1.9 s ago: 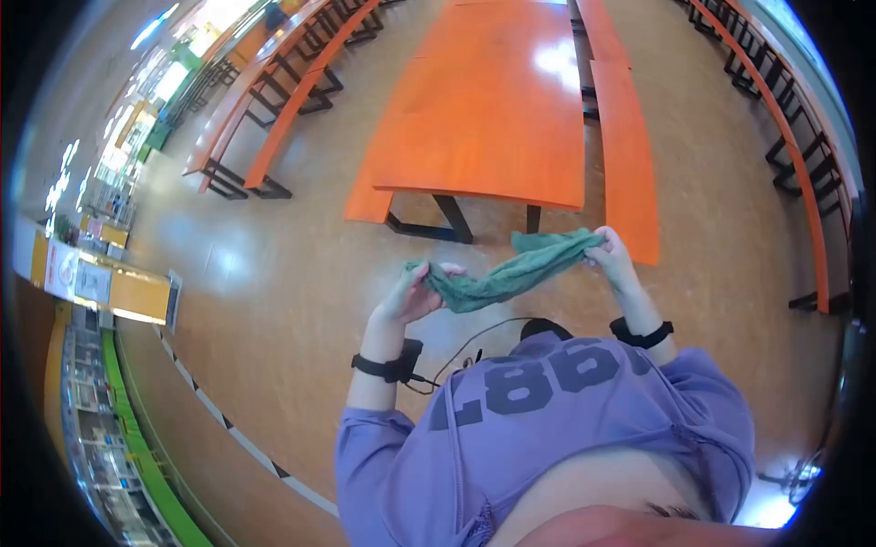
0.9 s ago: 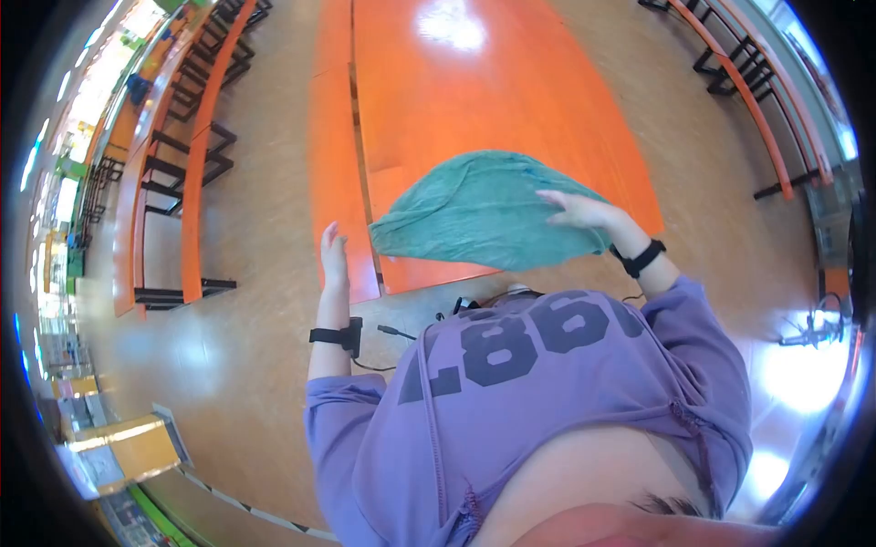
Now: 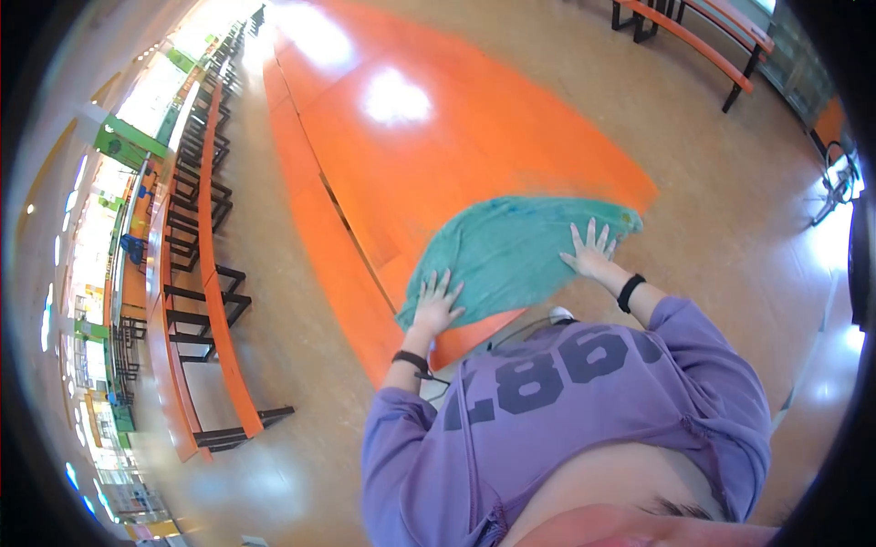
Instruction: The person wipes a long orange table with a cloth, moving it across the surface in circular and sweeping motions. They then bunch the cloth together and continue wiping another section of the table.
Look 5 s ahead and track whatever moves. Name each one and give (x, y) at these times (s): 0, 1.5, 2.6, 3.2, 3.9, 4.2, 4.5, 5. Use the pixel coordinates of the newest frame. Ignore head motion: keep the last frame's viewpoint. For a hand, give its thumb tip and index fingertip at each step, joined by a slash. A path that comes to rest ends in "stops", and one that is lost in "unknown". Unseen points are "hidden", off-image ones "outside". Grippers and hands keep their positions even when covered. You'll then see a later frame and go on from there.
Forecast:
green cleaning cloth: (509, 253) (485, 233) (483, 234) (490, 229) (490, 244) (503, 249) (523, 289) (469, 509)
left hand: (462, 310)/(462, 284) (441, 288)/(448, 266) (441, 286)/(447, 265) (458, 288)/(449, 267) (515, 314)/(501, 293) (514, 311)/(513, 304) (494, 363)/(496, 350) outside/(441, 531)
right hand: (561, 257)/(575, 226) (514, 208)/(537, 179) (514, 210)/(536, 180) (519, 205)/(537, 175) (522, 206)/(536, 174) (530, 215)/(536, 179) (539, 264)/(527, 231) (486, 461)/(482, 463)

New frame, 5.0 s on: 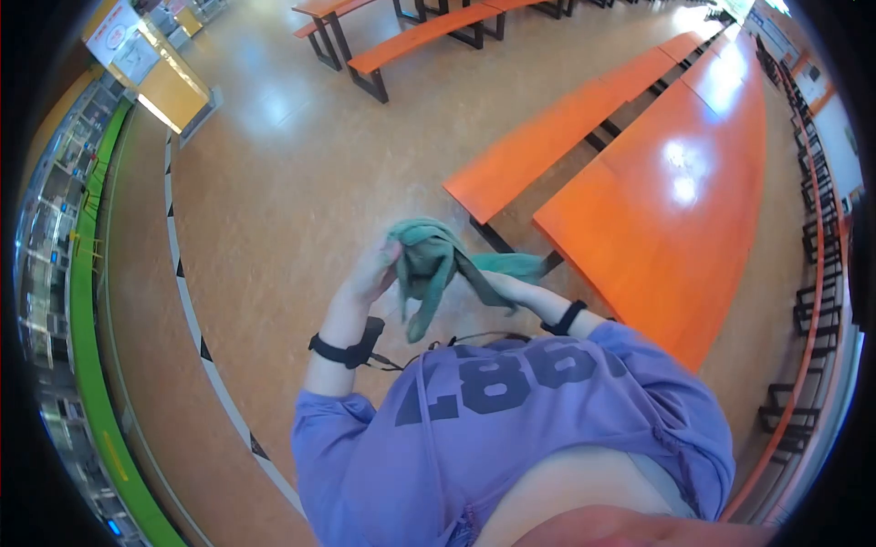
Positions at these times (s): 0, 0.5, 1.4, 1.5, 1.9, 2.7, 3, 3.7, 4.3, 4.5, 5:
green cleaning cloth: (433, 263) (365, 213) (302, 77) (291, 67) (292, 52) (253, 33) (247, 28) (239, 19) (246, 8) (257, 5) outside
left hand: (398, 245)/(426, 230) (305, 171)/(334, 161) (272, 52)/(288, 54) (266, 42)/(281, 46) (263, 42)/(272, 45) (234, 29)/(240, 30) (231, 28)/(236, 29) (227, 18)/(231, 19) (239, 5)/(243, 6) (249, 1)/(252, 2) outside
right hand: (476, 275)/(462, 274) (413, 223)/(404, 237) (320, 100)/(320, 101) (310, 87)/(309, 88) (324, 53)/(324, 54) (273, 32)/(276, 32) (265, 26)/(267, 26) (254, 18)/(256, 17) (256, 9)/(257, 9) (267, 5)/(268, 6) outside

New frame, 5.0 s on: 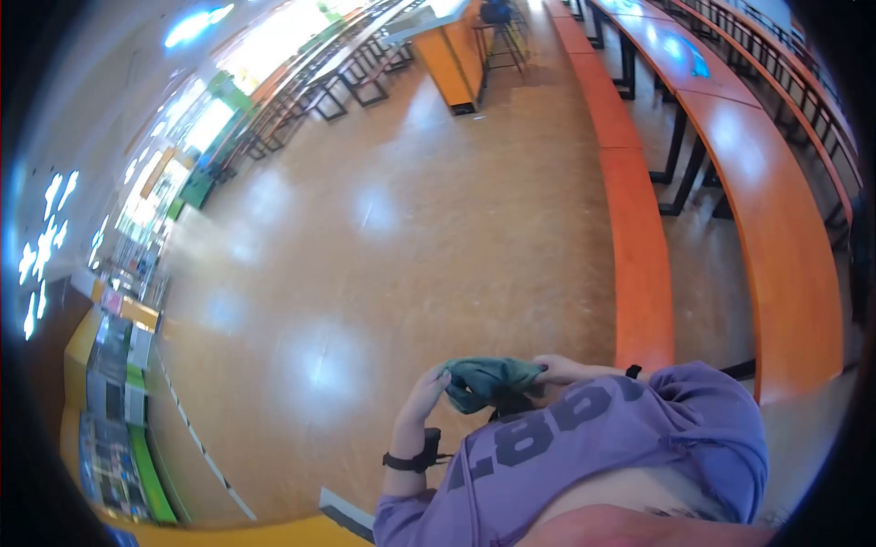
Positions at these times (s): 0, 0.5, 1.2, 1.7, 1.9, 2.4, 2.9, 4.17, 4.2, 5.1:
green cleaning cloth: (489, 379) (466, 236) (521, 120) (542, 60) (557, 51) (579, 23) (587, 9) outside outside (670, 44)
left hand: (450, 370)/(459, 362) (444, 218)/(456, 220) (501, 103)/(509, 110) (527, 45)/(534, 51) (538, 36)/(545, 42) (561, 13)/(567, 19) (575, 0)/(577, 5) outside/(587, 0) outside/(589, 0) (652, 39)/(663, 40)
right hand: (532, 380)/(530, 375) (485, 264)/(487, 261) (539, 136)/(541, 137) (553, 74)/(553, 75) (578, 62)/(578, 62) (600, 31)/(600, 30) (598, 16)/(599, 17) outside outside (664, 45)/(671, 44)

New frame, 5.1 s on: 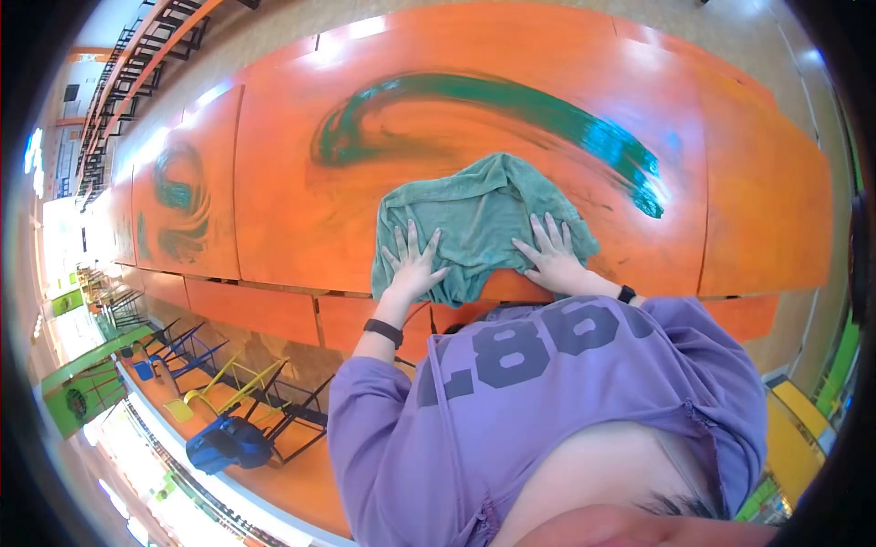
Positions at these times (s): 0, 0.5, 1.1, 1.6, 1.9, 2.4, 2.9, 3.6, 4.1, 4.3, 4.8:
green cleaning cloth: (479, 226) (468, 225) (460, 221) (520, 247) (520, 247) (499, 220) (523, 243) (511, 247) (475, 299) (475, 299) (490, 257)
left hand: (448, 273)/(438, 230) (449, 272)/(440, 228) (460, 267)/(450, 222) (489, 306)/(509, 278) (490, 305)/(511, 278) (485, 260)/(502, 228) (466, 294)/(498, 283) (485, 279)/(490, 263) (316, 271)/(392, 240) (324, 273)/(412, 249) (410, 275)/(401, 290)
right hand: (529, 272)/(517, 240) (507, 262)/(493, 232) (493, 251)/(473, 222) (550, 295)/(536, 276) (553, 294)/(535, 275) (537, 237)/(519, 220) (558, 292)/(539, 274) (541, 269)/(526, 250) (531, 200)/(506, 223) (478, 262)/(482, 273) (475, 282)/(487, 265)

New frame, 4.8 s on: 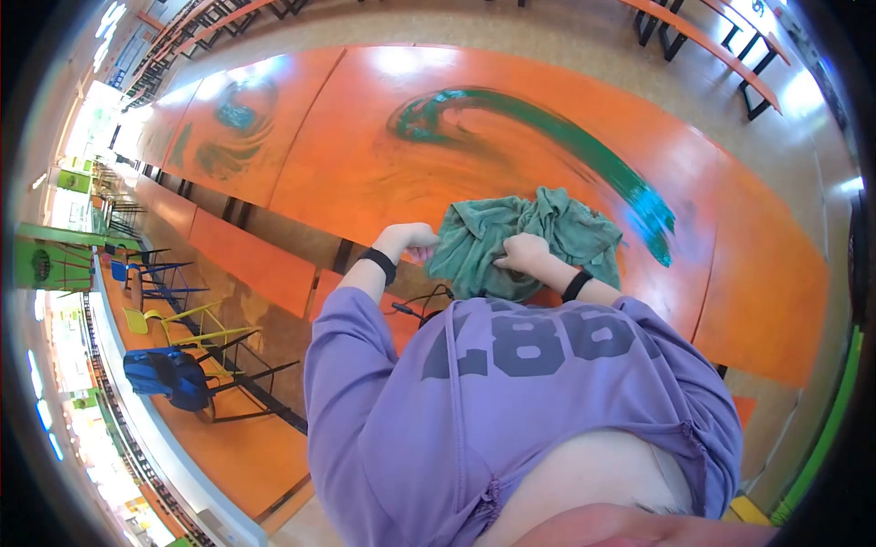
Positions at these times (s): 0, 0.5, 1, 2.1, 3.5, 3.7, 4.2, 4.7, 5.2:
green cleaning cloth: (520, 243) (521, 240) (608, 265) (684, 250) (706, 227) (691, 224) (700, 264) (600, 183) (603, 142)
right hand: (498, 266)/(512, 256) (530, 242)/(535, 242) (625, 300)/(625, 299) (711, 215)/(701, 216) (686, 209)/(692, 202) (663, 235)/(669, 227) (702, 271)/(707, 270) (546, 221)/(545, 213) (611, 136)/(610, 131)

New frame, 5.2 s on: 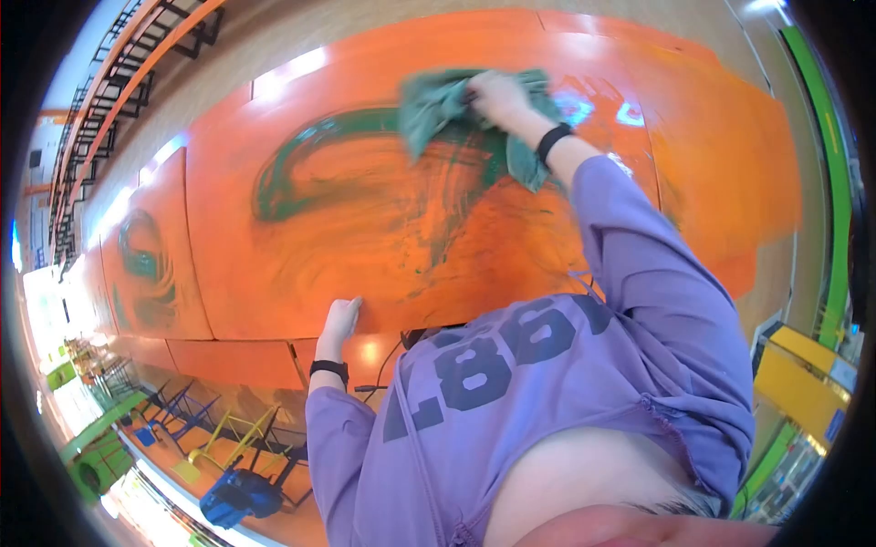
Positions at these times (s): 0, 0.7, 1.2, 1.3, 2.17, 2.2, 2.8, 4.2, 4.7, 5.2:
green cleaning cloth: (472, 114) (342, 196) (336, 85) (331, 90) (292, 97) (300, 91) (282, 249) (451, 122) (540, 209) (534, 130)
right hand: (479, 100)/(476, 94) (351, 270)/(348, 271) (333, 71)/(338, 64) (306, 93)/(311, 88) (297, 118)/(291, 94) (305, 112)/(302, 87) (321, 284)/(309, 282) (431, 139)/(431, 121) (580, 264)/(580, 258) (567, 121)/(564, 115)

